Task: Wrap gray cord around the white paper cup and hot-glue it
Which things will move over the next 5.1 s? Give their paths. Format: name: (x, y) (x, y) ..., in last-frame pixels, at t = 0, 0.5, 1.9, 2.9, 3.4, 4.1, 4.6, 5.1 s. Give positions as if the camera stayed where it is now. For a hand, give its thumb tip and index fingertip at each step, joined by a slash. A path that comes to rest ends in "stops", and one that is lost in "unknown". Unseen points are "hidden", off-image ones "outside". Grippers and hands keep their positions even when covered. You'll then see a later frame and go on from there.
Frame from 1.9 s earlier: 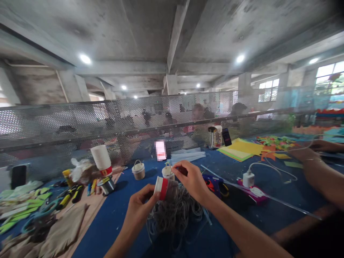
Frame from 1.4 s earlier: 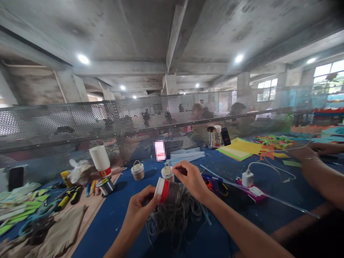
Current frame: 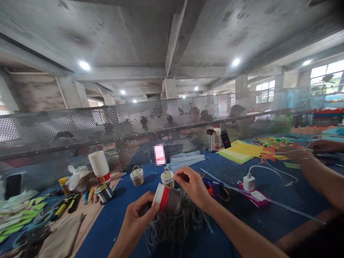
white paper cup with red band: (167, 199) (167, 200) (166, 201) (161, 187) (160, 189) (163, 201) stops
left hand: (160, 203)/(161, 209) (159, 206)/(161, 210) (158, 207)/(159, 213) (153, 197)/(156, 191) (150, 194)/(154, 189) (155, 199)/(157, 204) (158, 201)/(158, 208) (159, 199)/(158, 207)
right hand: (176, 177)/(175, 179) (174, 180)/(174, 180) (175, 182)/(174, 185) (178, 174)/(171, 178) (168, 199)/(167, 179) (172, 188)/(171, 189) (175, 181)/(175, 184) (177, 180)/(177, 183)

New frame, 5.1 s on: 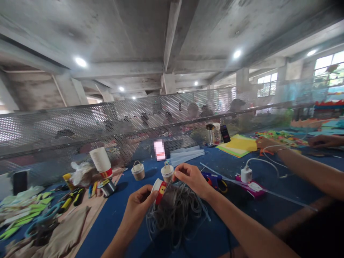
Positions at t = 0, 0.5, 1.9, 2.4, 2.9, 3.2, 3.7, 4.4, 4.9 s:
white paper cup with red band: (163, 193) (165, 196) (164, 190) (162, 188) (157, 188) (156, 203) (157, 204) (168, 188) (162, 190)
gray cord: (173, 212) (172, 213) (173, 212) (172, 214) (169, 217) (174, 218) (176, 217) (172, 215) (166, 218)
left hand: (159, 191)/(158, 198) (159, 193)/(159, 200) (157, 190)/(159, 194) (156, 189)/(159, 190) (150, 191)/(151, 188) (146, 206)/(148, 202) (148, 209)/(150, 206) (161, 189)/(162, 186) (156, 191)/(157, 189)
right hand: (175, 173)/(176, 176) (175, 173)/(175, 176) (174, 174)/(173, 178) (171, 183)/(173, 183) (189, 198)/(187, 200) (205, 215)/(203, 219) (207, 210)/(206, 214) (183, 180)/(179, 179) (186, 204)/(180, 200)

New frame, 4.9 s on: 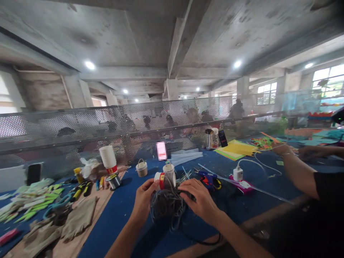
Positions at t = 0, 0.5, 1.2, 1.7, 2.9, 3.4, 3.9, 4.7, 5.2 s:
blue hot glue gun: (209, 178) (209, 178) (209, 178) (209, 178) (209, 178) (208, 180) (206, 175) (184, 166) (179, 179)
right hand: (184, 193)/(180, 189) (188, 186)/(189, 186) (174, 186)/(174, 188) (194, 186)/(192, 186) (211, 180)/(217, 188) (212, 179)/(216, 183) (210, 180)/(208, 180) (181, 172)/(178, 171) (175, 184)/(177, 187)

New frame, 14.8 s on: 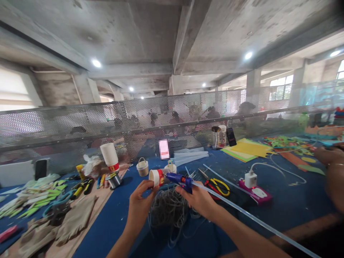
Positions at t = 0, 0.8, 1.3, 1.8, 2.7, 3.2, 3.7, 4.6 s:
white paper cup with red band: (159, 178) (158, 177) (157, 176) (159, 177) (158, 179) (164, 185) (164, 186) (169, 191)
blue hot glue gun: (181, 181) (184, 173) (199, 183) (198, 187) (201, 181) stops
left hand: (159, 186)/(159, 187) (155, 185)/(156, 183) (155, 184)/(155, 181) (157, 185)/(157, 182) (154, 183)/(157, 182) (160, 188)/(162, 186) (161, 187)/(162, 186) (164, 192)/(165, 195)
right hand: (177, 188)/(181, 190) (183, 178)/(186, 188) (198, 173)/(197, 181) (200, 173)/(197, 186) (169, 191)/(171, 190) (175, 174)/(175, 176) (175, 179)/(175, 182) (177, 175)/(176, 176)

